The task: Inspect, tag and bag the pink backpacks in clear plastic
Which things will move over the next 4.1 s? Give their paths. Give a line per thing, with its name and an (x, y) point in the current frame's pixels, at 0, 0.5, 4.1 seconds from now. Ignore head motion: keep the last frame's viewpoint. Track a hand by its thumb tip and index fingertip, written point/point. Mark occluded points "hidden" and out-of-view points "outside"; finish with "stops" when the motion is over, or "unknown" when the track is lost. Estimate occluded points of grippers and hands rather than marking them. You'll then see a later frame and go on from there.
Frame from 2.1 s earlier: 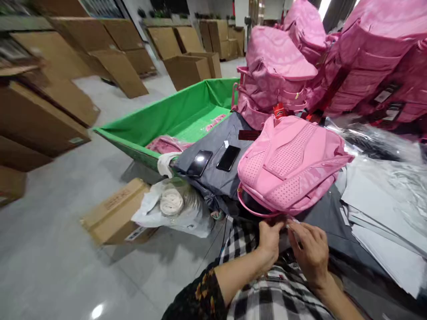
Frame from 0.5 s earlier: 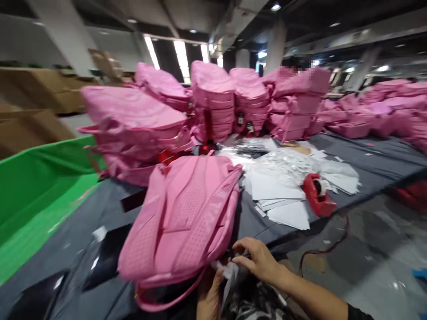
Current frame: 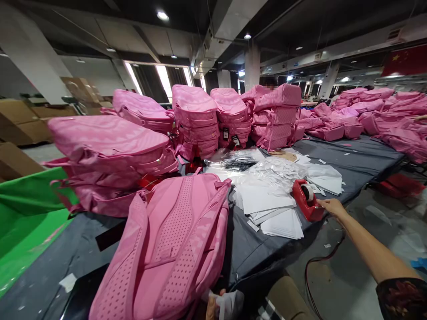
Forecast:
pink backpack: (170, 244) (170, 244) (207, 227)
right hand: (314, 196)/(320, 205) (315, 209)/(325, 219) (143, 222)/(140, 220)

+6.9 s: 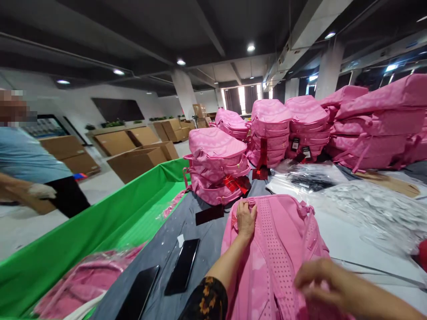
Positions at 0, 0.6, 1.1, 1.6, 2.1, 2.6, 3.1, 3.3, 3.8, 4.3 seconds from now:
pink backpack: (277, 258) (277, 252) (279, 258) (286, 264) (276, 260) (277, 254) (290, 292) (290, 289) (283, 275) (276, 261)
left hand: (255, 204)/(252, 203) (308, 214)/(310, 216) (307, 215)/(307, 217) (303, 209)/(305, 212) (285, 318)/outside (246, 198)/(248, 200) (259, 237)/(257, 223) (261, 226)/(256, 220) (283, 227)/(265, 208) (279, 229)/(276, 216)
right hand: (304, 287)/(300, 291) (300, 201)/(304, 202) (318, 211)/(323, 207) (327, 191)/(329, 190) (268, 203)/(275, 199) (276, 208)/(275, 201) (289, 236)/(284, 227) (279, 224)/(279, 220) (278, 214)/(274, 207) (281, 207)/(277, 202)

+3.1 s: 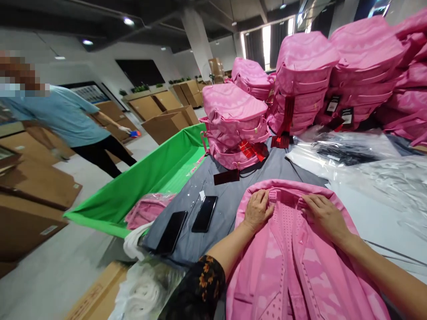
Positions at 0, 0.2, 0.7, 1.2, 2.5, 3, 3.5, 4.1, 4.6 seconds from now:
pink backpack: (297, 253) (296, 249) (292, 237) (286, 225) (286, 215) (258, 201) (282, 201) (279, 218) (285, 222)
left hand: (272, 202)/(271, 190) (276, 193)/(271, 187) (299, 198)/(281, 177) (295, 199)/(292, 186) (289, 194)/(286, 187) unknown
right hand: (304, 207)/(301, 198) (295, 195)/(295, 190) (296, 184)/(291, 177) (299, 178)/(296, 173) (260, 173)/(261, 175) (254, 176)/(251, 172) (259, 186)/(254, 182) (280, 204)/(273, 197) (290, 278)/(285, 275)

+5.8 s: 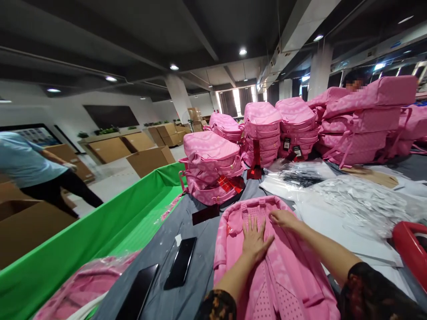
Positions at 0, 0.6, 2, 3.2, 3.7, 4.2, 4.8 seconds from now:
pink backpack: (270, 260) (262, 229) (263, 273) (263, 273) (263, 273) (264, 245) (282, 293)
clear plastic bag: hidden (301, 176) (277, 183) (272, 212) (261, 185) (258, 198) (277, 247)
left hand: (274, 235)/(267, 217) (275, 242)/(267, 219) (274, 230)/(274, 224) (214, 241)/(220, 235) (224, 184)/(224, 191) (227, 223)/(223, 230) (191, 288)/(202, 290)

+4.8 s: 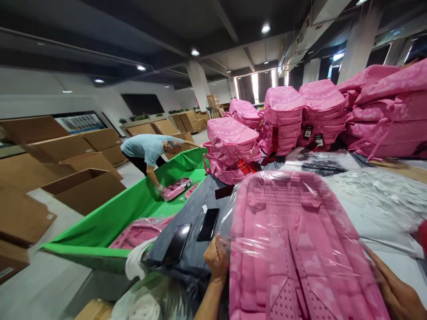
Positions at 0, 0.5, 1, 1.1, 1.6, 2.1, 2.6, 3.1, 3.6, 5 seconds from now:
pink backpack: (294, 253) (292, 254) (291, 251) (291, 239) (284, 204) stops
clear plastic bag: (290, 222) (292, 254) (292, 256) (292, 251) (288, 224) (283, 225) (285, 226) (287, 228) (285, 223) (291, 234)
dark hang tags with barcode label: hidden hidden hidden hidden hidden (322, 277) (346, 299) (348, 305) (364, 318) hidden
left hand: (219, 239)/(226, 244) (226, 311)/(223, 304) (258, 283)/(257, 281) (259, 272)/(260, 272) (241, 266)/(256, 282) (309, 265)/(317, 254) (333, 261)/(322, 270) (337, 267)/(328, 280) (361, 297)/(365, 308) outside

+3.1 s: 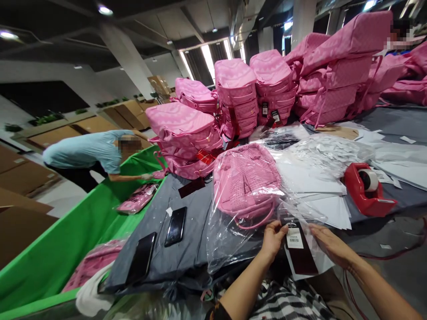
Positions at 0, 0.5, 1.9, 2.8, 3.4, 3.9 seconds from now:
clear plastic bag: (250, 204) (249, 201) (255, 209) (253, 215) (253, 208) (253, 212)
dark hang tags with barcode label: (299, 247) (310, 251) hidden hidden hidden hidden
left hand: (291, 223)/(287, 234) (307, 238)/(311, 244) (304, 265)/(305, 259) (199, 308)/(205, 300) (203, 254)/(211, 264) (198, 255)/(202, 257)
right hand: (306, 224)/(295, 231) (316, 255)/(305, 242) (328, 226)/(330, 223) (347, 262)/(350, 261) unknown

